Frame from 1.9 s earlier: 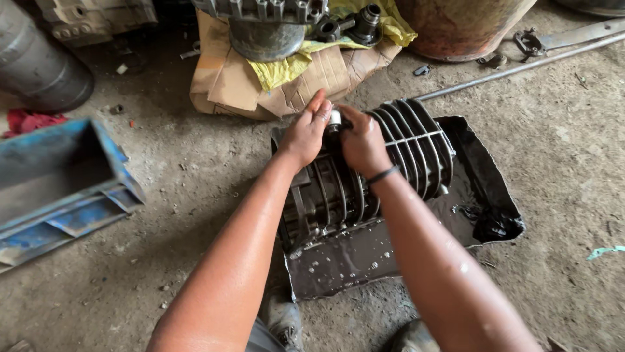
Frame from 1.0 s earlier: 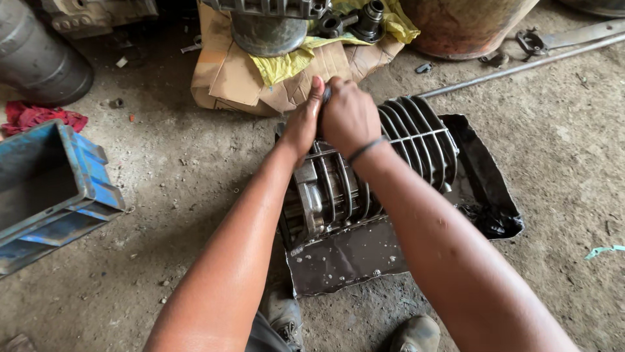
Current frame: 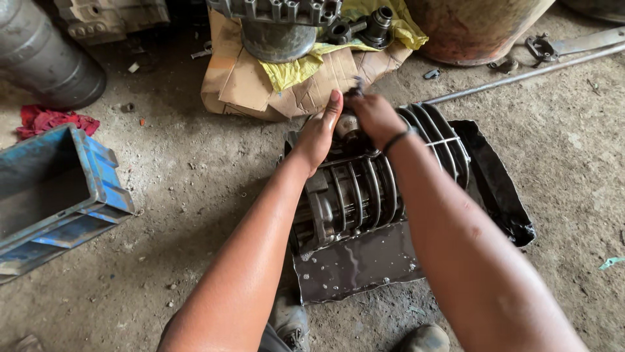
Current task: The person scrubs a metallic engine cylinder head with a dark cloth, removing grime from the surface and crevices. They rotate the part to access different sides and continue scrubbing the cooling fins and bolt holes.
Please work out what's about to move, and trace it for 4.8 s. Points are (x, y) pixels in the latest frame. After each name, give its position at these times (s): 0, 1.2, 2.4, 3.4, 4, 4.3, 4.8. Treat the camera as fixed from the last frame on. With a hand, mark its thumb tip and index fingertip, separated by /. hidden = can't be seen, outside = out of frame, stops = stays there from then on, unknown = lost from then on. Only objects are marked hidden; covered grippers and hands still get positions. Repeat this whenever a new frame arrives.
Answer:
dark wet cloth: (354, 93) (364, 120) (357, 123) (374, 150) (331, 174) (334, 171) (345, 155)
left hand: (333, 92)/(337, 98) (343, 107)/(347, 108) (358, 116)/(345, 106) (354, 114)/(347, 111) (351, 111)/(350, 117) (346, 106)/(354, 115) (351, 108)/(354, 115)
right hand: (349, 97)/(342, 104) (369, 125)/(361, 109) (366, 132)/(353, 110) (393, 150)/(387, 131) (330, 174)/(330, 154) (345, 178)/(341, 157) (346, 157)/(352, 146)

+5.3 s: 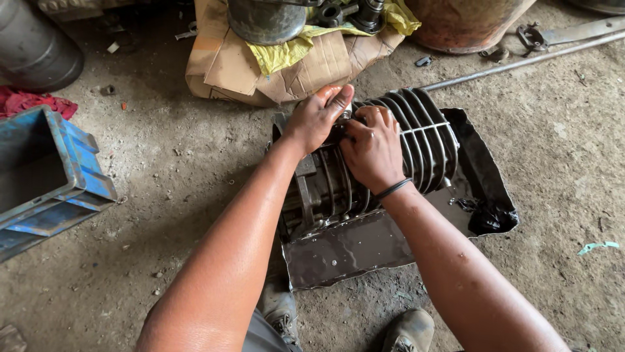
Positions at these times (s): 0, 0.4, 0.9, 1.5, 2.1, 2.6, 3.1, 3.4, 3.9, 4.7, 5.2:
ribbed metal engine housing: (363, 162) (362, 161) (363, 161) (360, 163) (380, 164) (380, 161) (372, 162) (370, 161) (370, 161) (376, 158) (370, 161)
dark wet cloth: (349, 125) (346, 126) (343, 128) (430, 160) (386, 254) (388, 236) (381, 240) (392, 209) (334, 99) (337, 102) (328, 98)
left hand: (348, 89)/(347, 91) (347, 89)/(346, 91) (352, 90)/(344, 88) (354, 92)/(340, 91) (351, 94)/(343, 93) (350, 96)/(342, 95) (349, 90)/(339, 87) (339, 79)/(343, 80) (322, 67)/(340, 60) (346, 106)/(340, 83) (324, 94)/(338, 74)
right hand: (346, 138)/(348, 130) (330, 137)/(338, 128) (337, 135)/(340, 124) (454, 138)/(446, 136) (394, 243)/(396, 243) (384, 250)/(382, 239) (387, 234)/(379, 225) (404, 201)/(396, 195) (335, 87)/(341, 67) (358, 79)/(344, 71) (337, 98)/(343, 86)

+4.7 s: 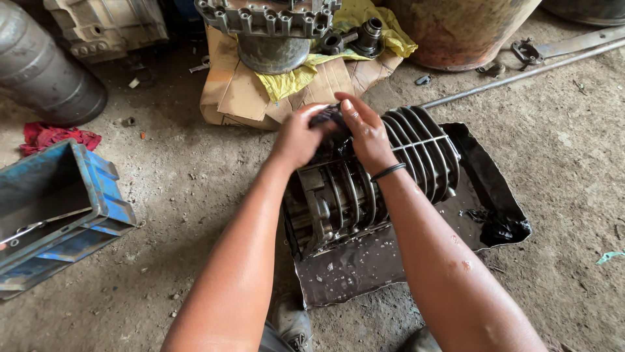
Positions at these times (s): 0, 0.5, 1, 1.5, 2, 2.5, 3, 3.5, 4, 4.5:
dark wet cloth: (329, 127) (321, 123) (316, 135) (318, 137) (320, 129) (318, 147) (304, 132) (319, 147) (318, 144) (298, 156)
left hand: (338, 130)/(331, 109) (318, 120)/(329, 101) (317, 146)/(317, 144) (309, 138)/(316, 126) (315, 120)/(316, 115) (301, 147)/(311, 141) (296, 135)/(297, 123) (304, 161)/(304, 159) (300, 146)/(314, 137) (288, 158)/(294, 148)
right hand: (346, 106)/(334, 99) (328, 124)/(334, 112) (332, 117)/(328, 111) (331, 121)/(327, 116) (330, 125)/(329, 115) (331, 121)/(329, 114) (332, 122)/(330, 108) (336, 122)/(333, 111) (333, 122)/(334, 103) (342, 119)/(346, 98)

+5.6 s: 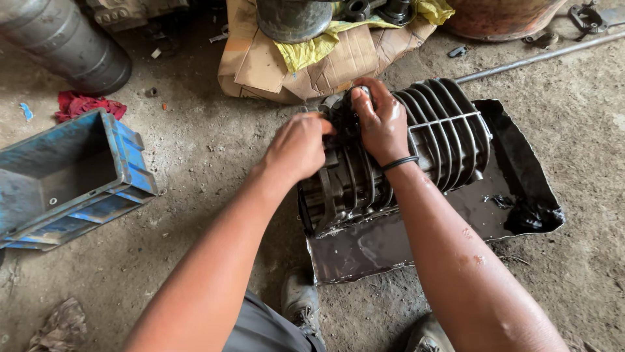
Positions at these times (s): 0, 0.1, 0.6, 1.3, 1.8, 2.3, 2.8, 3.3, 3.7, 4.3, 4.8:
dark wet cloth: (337, 119) (334, 123) (330, 125) (319, 117) (314, 124) (318, 125) (316, 123) (312, 121) (307, 115) (318, 115) (318, 135)
left hand: (308, 144)/(330, 133) (309, 132)/(323, 121) (312, 136)/(316, 129) (324, 132)/(299, 117) (330, 130)/(304, 123) (337, 139)/(328, 127) (334, 134)/(321, 129) (333, 132)/(328, 133) (328, 120)/(316, 129) (329, 129)/(309, 104) (339, 158)/(339, 156)

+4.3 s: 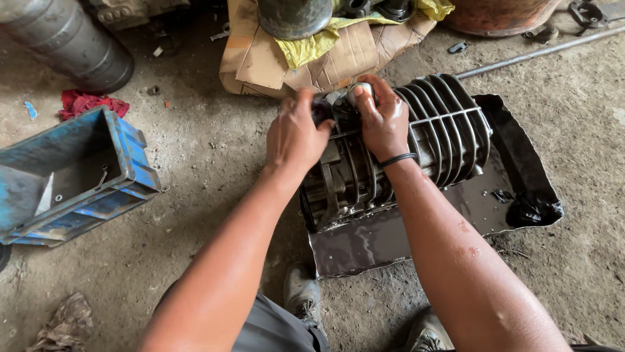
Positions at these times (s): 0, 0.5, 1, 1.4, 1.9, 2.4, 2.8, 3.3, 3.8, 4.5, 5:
dark wet cloth: (319, 111) (320, 131) (327, 123) (333, 123) (335, 115) (302, 115) stops
left hand: (329, 125)/(310, 100) (340, 153)/(340, 151) (346, 152)/(346, 156) (334, 151)/(336, 152) (325, 104)/(325, 100) (372, 94)/(359, 87) (372, 93)/(360, 88) (370, 94)/(356, 87) (371, 89)/(357, 79) (367, 97)/(354, 88) (370, 101)/(357, 92)
right hand: (359, 88)/(362, 82) (355, 88)/(359, 83) (349, 92)/(354, 84) (358, 91)/(362, 84) (358, 92)/(360, 87) (360, 147)/(370, 120) (339, 215)/(357, 169) (348, 227)/(350, 171) outside (429, 229)/(432, 228) (401, 245)/(402, 244)

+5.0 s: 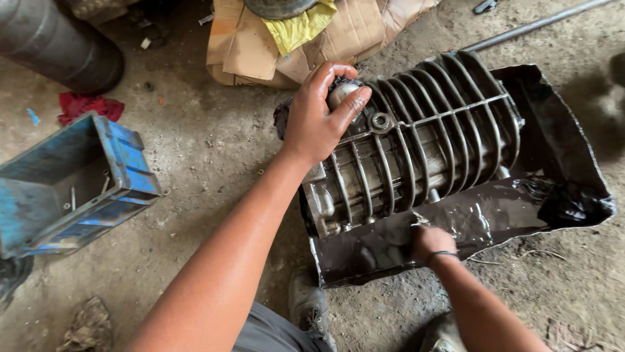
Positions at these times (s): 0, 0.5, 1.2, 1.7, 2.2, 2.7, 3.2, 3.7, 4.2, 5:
ribbed metal engine housing: (402, 145) (400, 161) (396, 153) stops
thin dark scraper blade: hidden (410, 249) (400, 149) (395, 164) (370, 189) (375, 216) (376, 208) (389, 201) (389, 206) (370, 226)
left hand: (370, 91)/(354, 78) (377, 84)/(361, 70) (376, 89)/(353, 56) (378, 90)/(356, 60) stops
right hand: (419, 239)/(421, 238) (422, 257)/(421, 256) (375, 158)/(388, 166) (378, 168)/(386, 177) (374, 181)/(373, 177) (366, 192)/(368, 199) (368, 190)/(365, 193) (371, 186)/(368, 194) (371, 192)/(374, 200) (363, 200)/(372, 211)

